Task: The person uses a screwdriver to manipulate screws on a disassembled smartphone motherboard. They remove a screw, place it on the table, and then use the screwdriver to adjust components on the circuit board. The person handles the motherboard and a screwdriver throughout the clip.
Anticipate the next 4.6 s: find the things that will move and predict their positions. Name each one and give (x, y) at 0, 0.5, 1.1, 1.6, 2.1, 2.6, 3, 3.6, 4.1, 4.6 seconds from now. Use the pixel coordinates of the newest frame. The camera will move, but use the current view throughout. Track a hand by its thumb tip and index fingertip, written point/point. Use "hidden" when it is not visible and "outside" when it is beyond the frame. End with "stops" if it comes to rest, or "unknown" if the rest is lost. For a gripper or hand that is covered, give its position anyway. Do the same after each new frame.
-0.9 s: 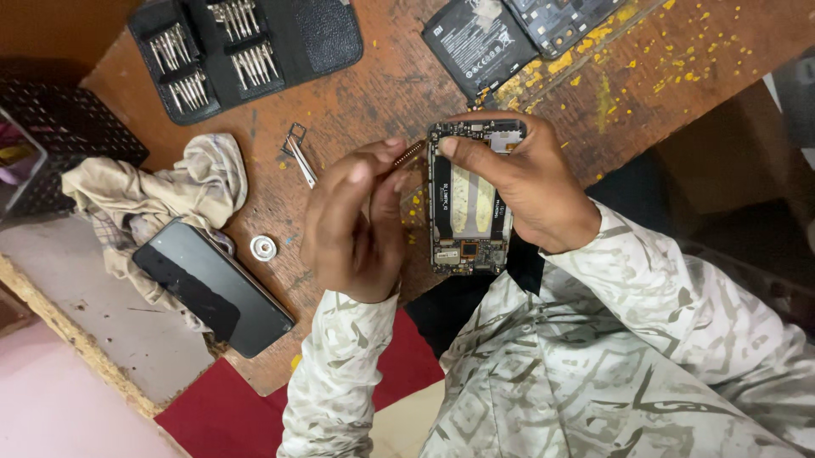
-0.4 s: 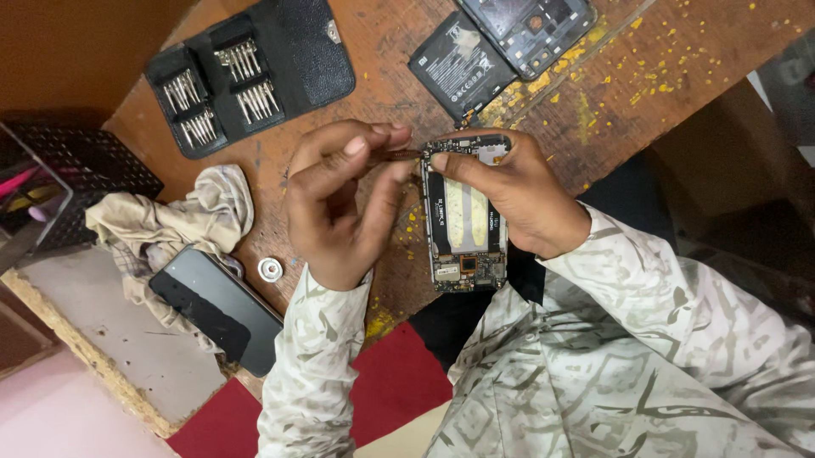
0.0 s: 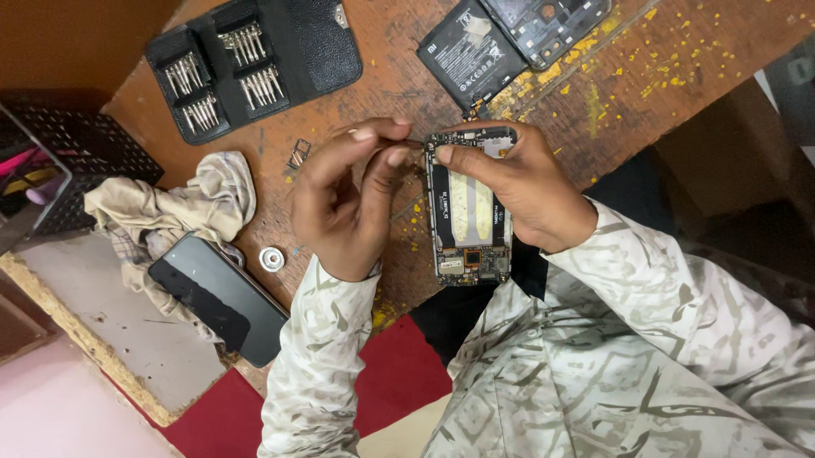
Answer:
copper-colored precision screwdriver: (388, 142) (379, 147) (379, 143) (374, 149) (382, 143) (395, 155) (416, 161) (414, 155) (405, 155) (396, 154)
left hand: (400, 156)/(367, 137) (403, 161)/(340, 145) (391, 156)/(345, 148) (382, 155)/(344, 137) (392, 155)/(352, 135) (407, 167)/(371, 147) (428, 163)/(407, 155) (414, 162)/(398, 149) (430, 172)/(418, 150) (422, 164)/(381, 141)

